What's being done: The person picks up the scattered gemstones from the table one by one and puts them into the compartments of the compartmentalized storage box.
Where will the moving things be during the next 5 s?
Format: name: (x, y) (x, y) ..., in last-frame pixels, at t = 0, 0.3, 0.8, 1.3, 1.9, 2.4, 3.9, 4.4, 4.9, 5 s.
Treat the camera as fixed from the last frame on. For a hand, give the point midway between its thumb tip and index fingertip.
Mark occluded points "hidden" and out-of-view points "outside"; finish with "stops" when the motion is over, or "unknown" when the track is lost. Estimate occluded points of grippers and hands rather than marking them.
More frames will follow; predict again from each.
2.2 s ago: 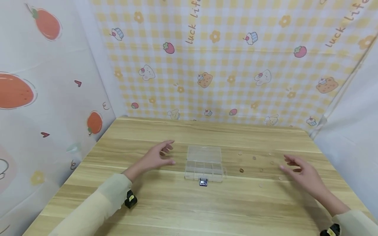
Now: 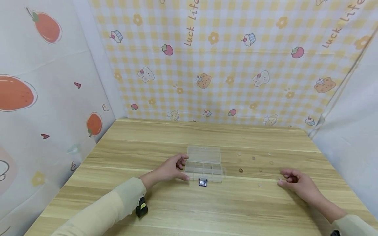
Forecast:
small pale gemstone: (279, 179) (279, 179) (279, 179) (279, 179) (279, 179) (279, 178) (254, 164) (237, 162) (219, 159) (216, 159)
right hand: (280, 179) (279, 179) (279, 180) (278, 180) (278, 182) (279, 178) (253, 165) (235, 163) (217, 161) (214, 161)

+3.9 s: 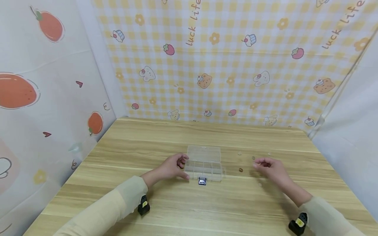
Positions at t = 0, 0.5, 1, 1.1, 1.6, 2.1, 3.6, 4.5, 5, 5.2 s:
small pale gemstone: (255, 163) (238, 161) (219, 159) (216, 159) (204, 157) (196, 157) (189, 161) (192, 166) stops
right hand: (253, 165) (236, 162) (217, 160) (214, 160) (202, 158) (193, 158) (187, 163) (188, 161) (197, 158) (202, 157)

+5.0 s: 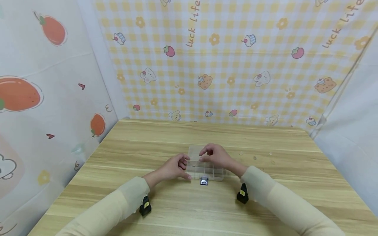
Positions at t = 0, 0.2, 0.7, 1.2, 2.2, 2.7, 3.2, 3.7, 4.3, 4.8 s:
right hand: (198, 158) (202, 158) (218, 158) (235, 157) (261, 165) (261, 170) stops

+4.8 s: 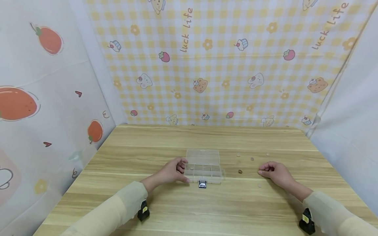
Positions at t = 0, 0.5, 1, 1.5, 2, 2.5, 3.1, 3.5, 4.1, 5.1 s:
small translucent gemstone: (259, 171) (259, 169) (255, 163) (246, 161) (233, 160) (219, 158) (208, 158) (202, 159) (197, 163) (196, 166)
right hand: (259, 172) (259, 170) (255, 163) (246, 161) (232, 161) (218, 159) (207, 159) (200, 161) (195, 164) (194, 167)

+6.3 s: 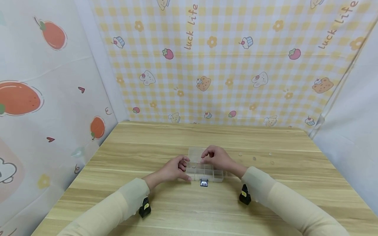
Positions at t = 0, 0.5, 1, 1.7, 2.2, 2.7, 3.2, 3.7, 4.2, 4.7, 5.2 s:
right hand: (199, 161) (208, 158) (220, 155) (237, 153) (254, 154) (267, 157) (272, 159) (271, 162) stops

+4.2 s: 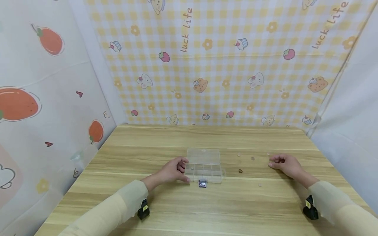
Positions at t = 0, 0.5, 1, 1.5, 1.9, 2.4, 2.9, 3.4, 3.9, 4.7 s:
small yellowish gemstone: (270, 163) (269, 163) (269, 162) (269, 161) (268, 161) (263, 158) (255, 155) (242, 155) (229, 157) (213, 157)
right hand: (268, 163) (268, 163) (268, 163) (268, 163) (268, 161) (262, 158) (255, 155) (241, 156) (227, 157) (211, 158)

